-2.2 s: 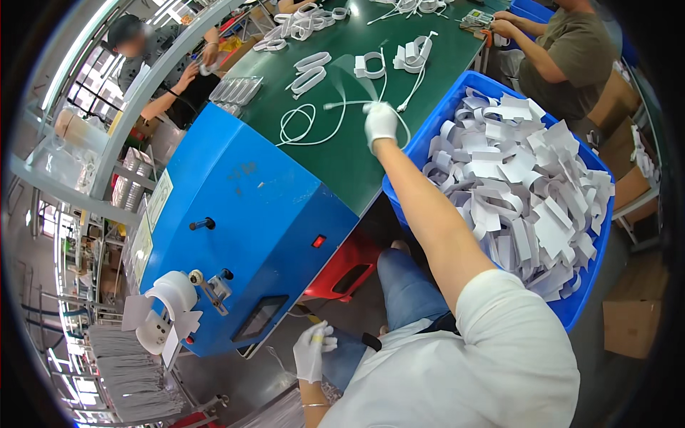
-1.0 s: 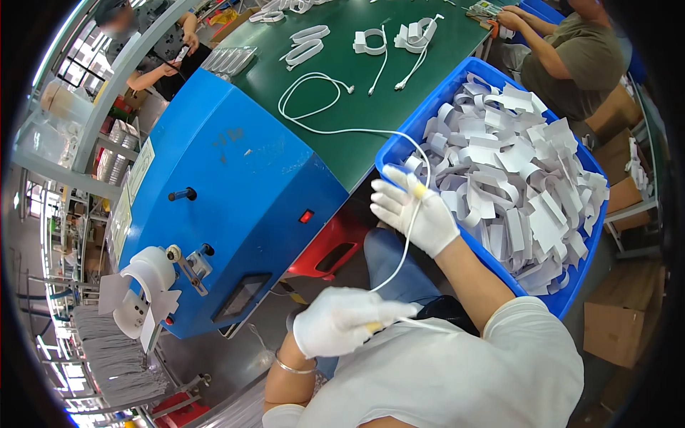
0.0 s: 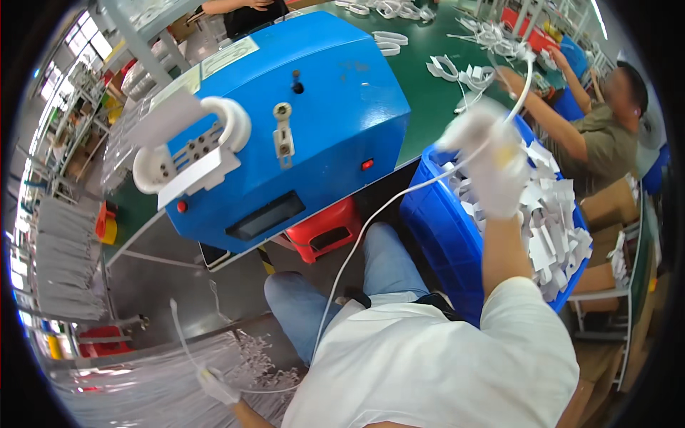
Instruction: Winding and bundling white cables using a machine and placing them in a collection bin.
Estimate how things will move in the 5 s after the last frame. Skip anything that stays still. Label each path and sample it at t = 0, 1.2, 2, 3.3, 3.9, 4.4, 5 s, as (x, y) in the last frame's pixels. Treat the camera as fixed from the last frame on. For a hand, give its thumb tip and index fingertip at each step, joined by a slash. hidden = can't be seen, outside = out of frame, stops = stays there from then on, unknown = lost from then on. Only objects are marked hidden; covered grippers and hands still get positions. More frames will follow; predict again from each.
white cable: (460, 166) (441, 250) (448, 197) (332, 234) (332, 230) (375, 181) (382, 64)
left hand: (200, 370)/(204, 365) (121, 377)/(112, 366) (108, 388)/(96, 374) (156, 212)/(165, 212) (167, 186)/(164, 188) (173, 231)/(173, 218) (293, 300)/(300, 289)
right hand: (494, 129)/(459, 114) (543, 132)/(529, 139) (521, 114)/(512, 114) (385, 139)/(386, 145) (393, 118)/(393, 121) (373, 48)/(372, 53) (429, 60)/(429, 68)

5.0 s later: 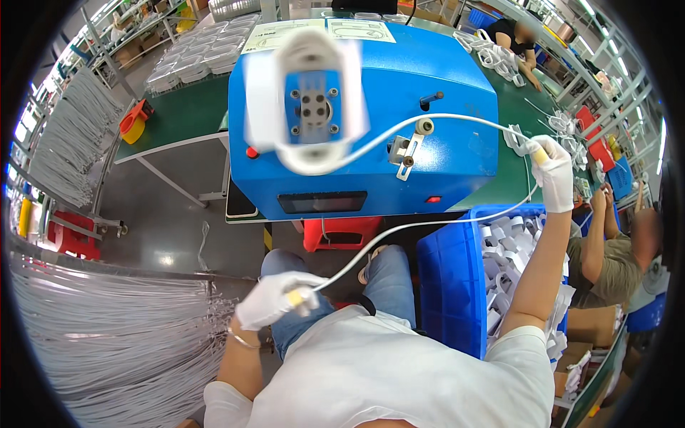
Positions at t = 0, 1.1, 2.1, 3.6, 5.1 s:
white cable: (503, 128) (482, 139) (381, 79) (291, 67) (305, 94)
left hand: (313, 292)/(319, 283) (356, 299)/(364, 290) (310, 33)/(329, 30) (288, 77)/(292, 50) (274, 146)/(289, 141)
right hand: (530, 142)/(526, 148) (492, 152)/(488, 155) outside (333, 63)/(321, 58) (337, 85)/(323, 70)

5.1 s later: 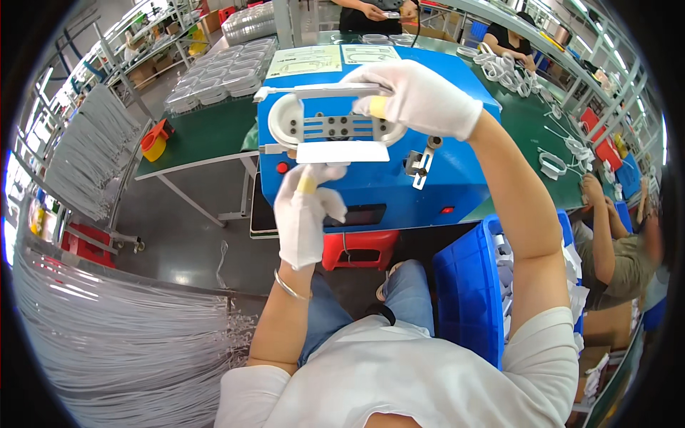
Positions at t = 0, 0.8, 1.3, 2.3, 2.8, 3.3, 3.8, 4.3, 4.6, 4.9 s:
white cable: (334, 116) (526, 141) stops
white paper cable sleeve: (339, 122) (529, 144) stops
white paper cable sleeve: hidden hidden (519, 223) (354, 115) (339, 112) (338, 116) stops
left hand: (304, 162)/(315, 158) (347, 265)/(332, 211) (370, 246)/(366, 211) (295, 103)/(295, 92) (286, 95)/(284, 97) (283, 101)/(285, 91) (310, 163)/(324, 166) (256, 190)/(257, 178) (86, 293)/(74, 304) (72, 293)/(74, 295)
right hand: (358, 107)/(344, 94) (540, 195)/(539, 193) (531, 206)/(527, 203) (407, 101)/(402, 88) (405, 103)/(403, 93) (404, 100)/(400, 91) (382, 82)/(373, 72) (452, 120)/(443, 93) (460, 190)/(444, 181) (415, 216)/(404, 212)

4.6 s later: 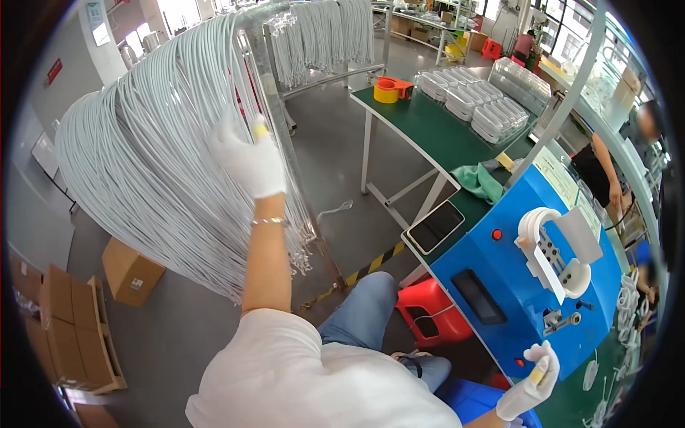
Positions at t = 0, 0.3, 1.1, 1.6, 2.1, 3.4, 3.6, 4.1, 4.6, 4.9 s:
white cable: hidden (240, 107) (506, 362) (520, 370) (504, 398) (538, 388) (540, 403) (580, 370) (573, 358) (572, 347)
left hand: (259, 119)/(238, 110) (247, 103)/(244, 106) (431, 330)/(448, 302) (430, 285)/(422, 306) (511, 233)/(507, 236) (426, 193)/(435, 177) (424, 271)/(432, 265) (423, 366)/(429, 365) (398, 356)/(404, 349) (418, 372)/(423, 370)
right hand: (549, 358)/(548, 343) (519, 345)/(514, 336) (509, 368)/(494, 366) (514, 385)/(525, 365) (532, 381)/(530, 384) (601, 355)/(598, 355) (595, 370)/(591, 371) (579, 384)/(573, 387) (573, 375)/(568, 378) (569, 374)/(568, 373)

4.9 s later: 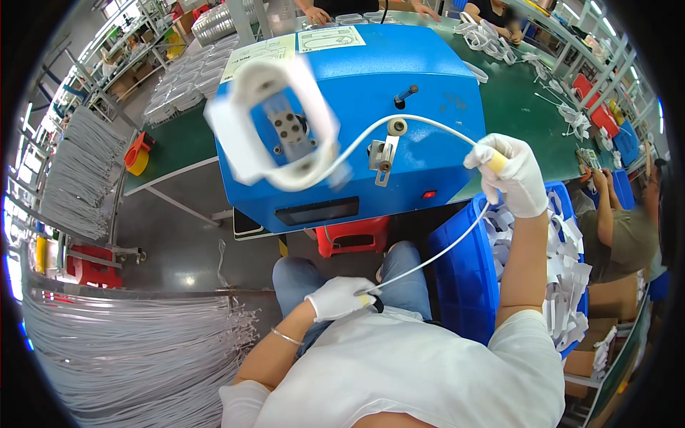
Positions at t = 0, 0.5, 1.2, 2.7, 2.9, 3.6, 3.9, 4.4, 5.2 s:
white paper cable sleeve: (274, 123) (274, 123) (273, 122) (282, 121) (281, 121) (283, 122) (292, 120) (247, 124) (506, 139)
white cable: (455, 133) (345, 128) (276, 109) (262, 96) (260, 96) (273, 116) (284, 114) (236, 112) (508, 144)
left hand: (371, 300)/(375, 290) (292, 245)/(310, 215) (210, 109)/(222, 98) (256, 99)/(255, 84) (257, 106)/(255, 93) (216, 152)/(217, 123) (275, 167)/(286, 154) (265, 262)/(260, 148) (290, 235)/(283, 206)
right hand: (481, 158)/(480, 158) (428, 95)/(431, 92) (323, 78)/(309, 73) (305, 84)/(285, 79) (291, 85)/(283, 75) (291, 79)/(287, 83) (315, 100)/(301, 91) (329, 64)/(316, 50) (505, 215)/(511, 213)

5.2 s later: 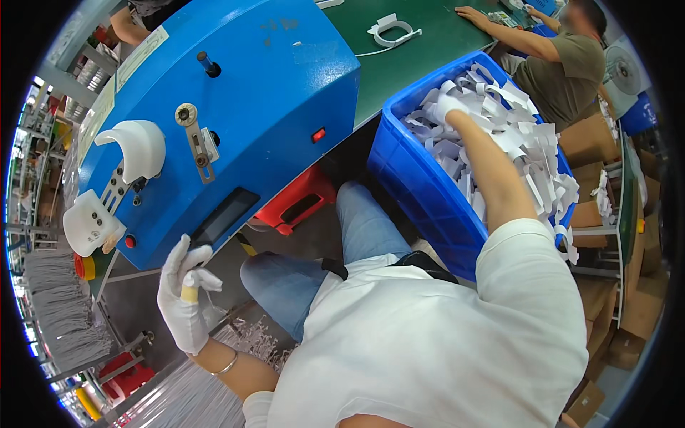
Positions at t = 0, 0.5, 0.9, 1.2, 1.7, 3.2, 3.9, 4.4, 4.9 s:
white paper cable sleeve: (437, 107) (453, 85) (412, 162) (227, 182) (94, 201) (105, 190) stops
white cable: hidden hidden hidden hidden hidden hidden (202, 299) (273, 281) (235, 244)
left hand: (194, 271)/(183, 241) (236, 239)/(234, 216) (344, 184)/(338, 149) (172, 215)/(154, 184) (64, 222)/(65, 204) outside (365, 251)/(364, 249) outside (161, 354)/(233, 307)
right hand: (432, 108)/(439, 104) (470, 88)/(461, 85) (395, 134)/(379, 132) (263, 86)/(254, 77) (120, 120)/(122, 108) (135, 190)/(93, 196) (155, 415)/(163, 384) (443, 49)/(401, 57) (381, 154)/(352, 108)

